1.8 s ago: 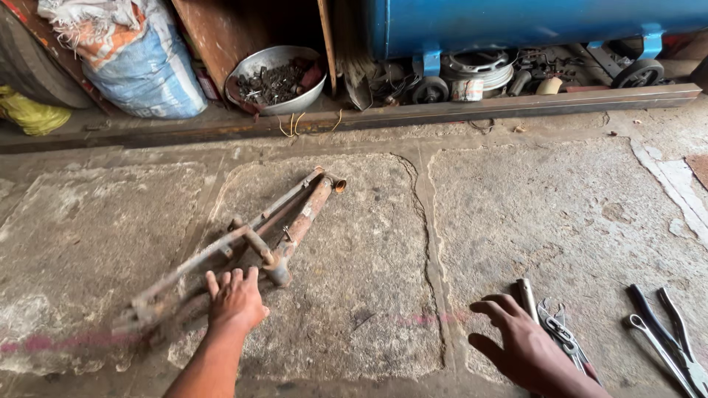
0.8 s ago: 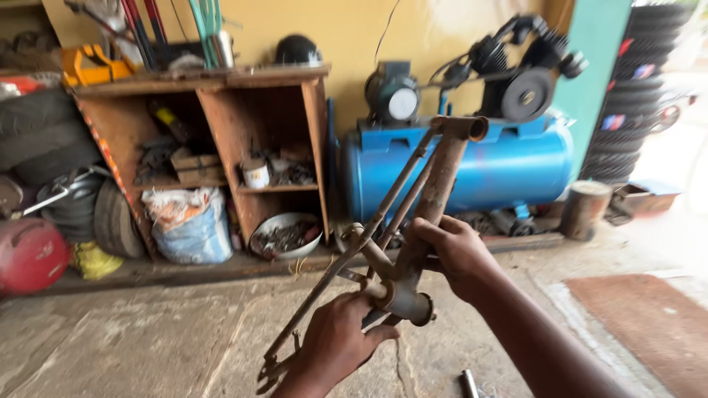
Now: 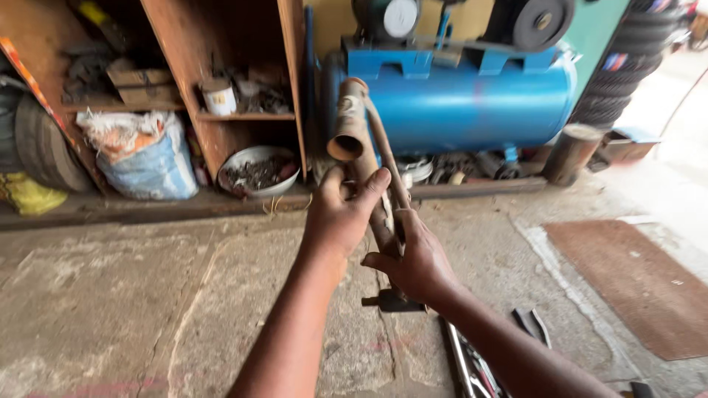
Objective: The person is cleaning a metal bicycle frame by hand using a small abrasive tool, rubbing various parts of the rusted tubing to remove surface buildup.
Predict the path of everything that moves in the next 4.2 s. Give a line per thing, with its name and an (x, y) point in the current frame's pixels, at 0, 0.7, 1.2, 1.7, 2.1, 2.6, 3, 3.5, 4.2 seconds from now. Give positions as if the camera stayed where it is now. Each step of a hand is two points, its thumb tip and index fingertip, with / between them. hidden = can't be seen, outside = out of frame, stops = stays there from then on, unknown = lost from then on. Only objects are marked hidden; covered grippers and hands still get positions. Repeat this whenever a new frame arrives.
rusty bicycle frame: (374, 193) (371, 227) (355, 229) (356, 227) (365, 228) (364, 228) (363, 229) (363, 228) (360, 224)
left hand: (386, 176)/(363, 172) (380, 212)/(368, 211) (359, 212)/(348, 214) (359, 210)/(350, 207) (368, 209)/(358, 208) (365, 208)/(356, 205) (364, 207)/(354, 205) stops
right hand: (368, 263)/(396, 222) (372, 251)/(377, 220) (351, 243)/(358, 226) (356, 235)/(362, 226) (369, 234)/(368, 235) (377, 230)/(379, 218) (359, 236)/(363, 225) (364, 237)/(365, 237) (359, 244)/(364, 229)

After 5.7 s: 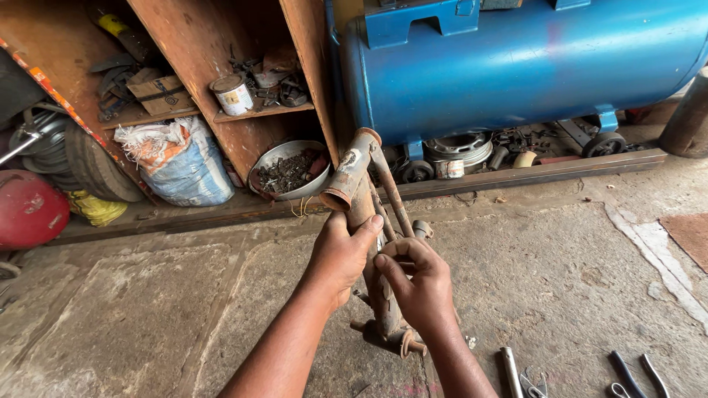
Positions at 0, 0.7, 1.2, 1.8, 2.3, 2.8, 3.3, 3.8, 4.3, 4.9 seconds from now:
rusty bicycle frame: (376, 243) (379, 244) (379, 244) (394, 266) (370, 270) (394, 263) (401, 260) (404, 278) (587, 329) outside
bunch of steel wrenches and tube: (520, 376) (520, 376) (520, 376) (520, 376) (520, 376) outside outside outside outside outside
dark-handled pliers: (639, 376) (639, 376) (639, 376) (639, 376) (639, 376) (639, 376) (639, 376) (667, 397) outside outside
long steel ring spanner: (619, 390) (619, 390) (619, 390) (619, 390) (619, 390) (619, 390) outside hidden hidden hidden
left hand: (378, 217)/(367, 208) (384, 220)/(374, 210) (383, 220)/(365, 219) (389, 248)/(343, 181) (356, 206)/(325, 186) (367, 192)/(341, 179) (382, 183)/(359, 168) (414, 191)/(383, 204) (614, 247)/(571, 227) outside
right hand: (378, 260)/(384, 255) (385, 243)/(385, 240) (403, 255)/(415, 230) (413, 272)/(413, 244) (509, 375)/(527, 352) outside outside (604, 385)/(669, 373) (681, 264)/(706, 224) outside

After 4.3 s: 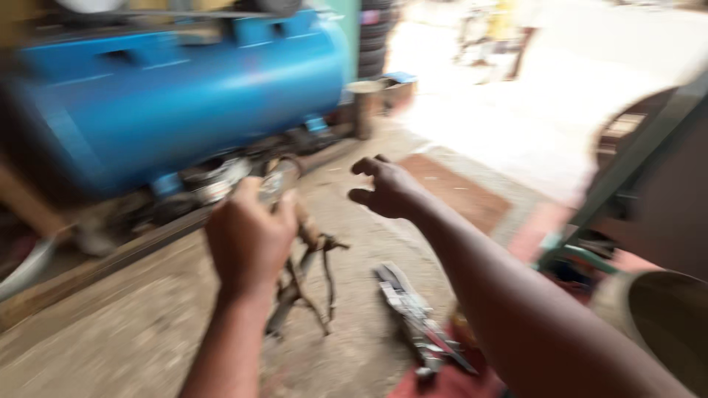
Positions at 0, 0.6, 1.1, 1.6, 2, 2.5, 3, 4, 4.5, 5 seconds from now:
rusty bicycle frame: (301, 249) (454, 182) (471, 151) (472, 150) (444, 173) (426, 205) (361, 270) (362, 355) (373, 332) (382, 310)
scraper blade with pale handle: hidden hidden hidden hidden hidden hidden (476, 256) (320, 218) (352, 225) (382, 231)
left hand: (294, 192)/(270, 189) (458, 193)/(445, 180) (474, 159)/(457, 159) (475, 153)/(452, 158) (462, 150)/(446, 146) (444, 159)/(434, 142) (381, 245)/(336, 212) (368, 228)/(326, 247) unknown
right hand: (353, 197)/(358, 171) (559, 271)/(552, 271) (625, 269)/(624, 257) (619, 278)/(608, 272) (621, 261)/(623, 256) (641, 202)/(639, 193) (497, 308)/(466, 292) (508, 377)/(485, 351) outside outside

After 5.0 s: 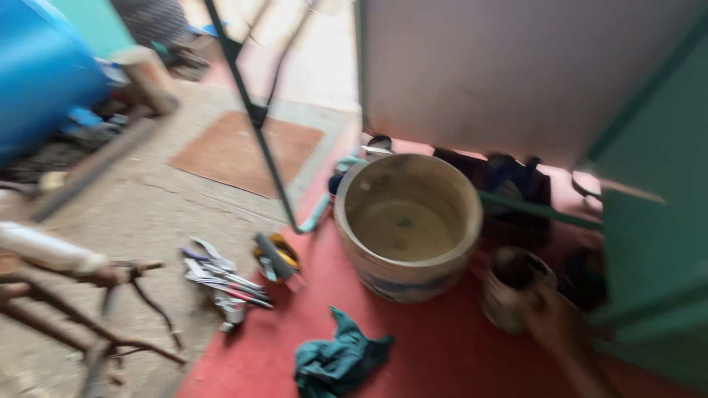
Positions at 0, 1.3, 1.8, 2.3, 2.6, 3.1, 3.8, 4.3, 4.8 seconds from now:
rusty bicycle frame: (88, 315) (39, 345) (52, 345) (65, 356) outside outside outside outside outside
scraper blade with pale handle: (46, 248) outside outside outside outside outside outside outside outside
small dirty tin can: (515, 287) hidden (514, 328) hidden hidden hidden hidden hidden hidden
left hand: (31, 205)/(29, 238) outside outside outside outside outside outside outside outside
right hand: (524, 296)/(532, 296) (429, 320)/(433, 313) (542, 338)/(546, 331) (460, 303)/(461, 292) (171, 360)/(164, 322) outside outside outside outside

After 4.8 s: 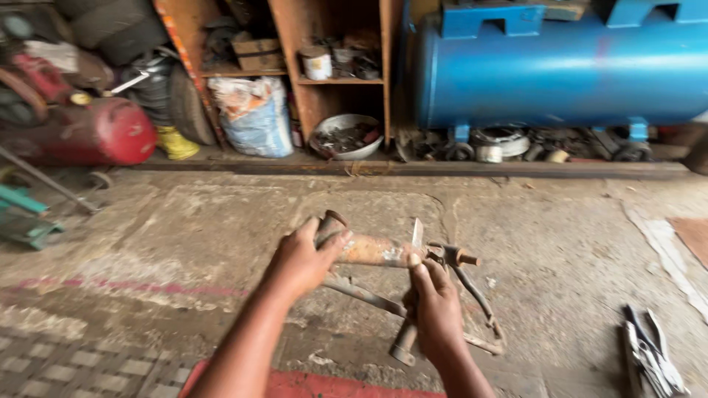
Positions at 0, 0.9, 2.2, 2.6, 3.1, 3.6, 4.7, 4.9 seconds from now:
rusty bicycle frame: (393, 282) (402, 258) (420, 219) (417, 190) (389, 179) (389, 166) (387, 171) (386, 172)
scraper blade with pale handle: (416, 252) (421, 250) (472, 205) (455, 183) (411, 174) (401, 203) (361, 198) (361, 200)
left hand: (351, 229)/(320, 224) (371, 205)/(345, 210) (412, 174)/(387, 175) (405, 147)/(384, 150) (365, 133)/(350, 142) (378, 134)/(364, 139) (357, 136)/(354, 150) (354, 138)/(354, 152)
right hand: (417, 265)/(409, 264) (417, 265)/(422, 246) (482, 182)/(471, 173) (456, 188)/(451, 177) (408, 181)/(415, 166) (400, 188)/(391, 189) (362, 203)/(364, 195) (363, 206)/(364, 202)

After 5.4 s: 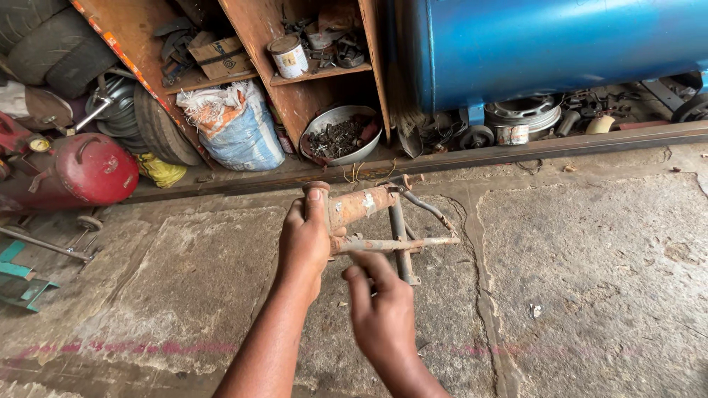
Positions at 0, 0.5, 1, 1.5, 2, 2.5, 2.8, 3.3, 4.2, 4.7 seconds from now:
rusty bicycle frame: (374, 224) (377, 226) (369, 220) (346, 236) (343, 234) (371, 221) (384, 220) (406, 230) (428, 225) (427, 224)
scraper blade with pale handle: (356, 271) (368, 265) (366, 254) (403, 216) (413, 179) (446, 189) (463, 158) (483, 188) (482, 177) (484, 176)
left hand: (315, 190)/(324, 198) (325, 188)/(330, 198) (318, 186)/(320, 199) (294, 179)/(312, 200) (291, 146)/(281, 177) (333, 130)/(298, 157) (358, 118)/(331, 134) (374, 120)/(383, 134) (417, 117)/(424, 121) (414, 117)/(420, 121)
right hand: (354, 267)/(353, 254) (365, 267)/(363, 262) (366, 269)/(367, 262) (402, 226)/(392, 224) (395, 190)/(397, 196) (400, 205)/(397, 190) (404, 176)/(405, 162) (425, 191)/(422, 184) (446, 191)/(439, 181) (443, 183)/(441, 178)

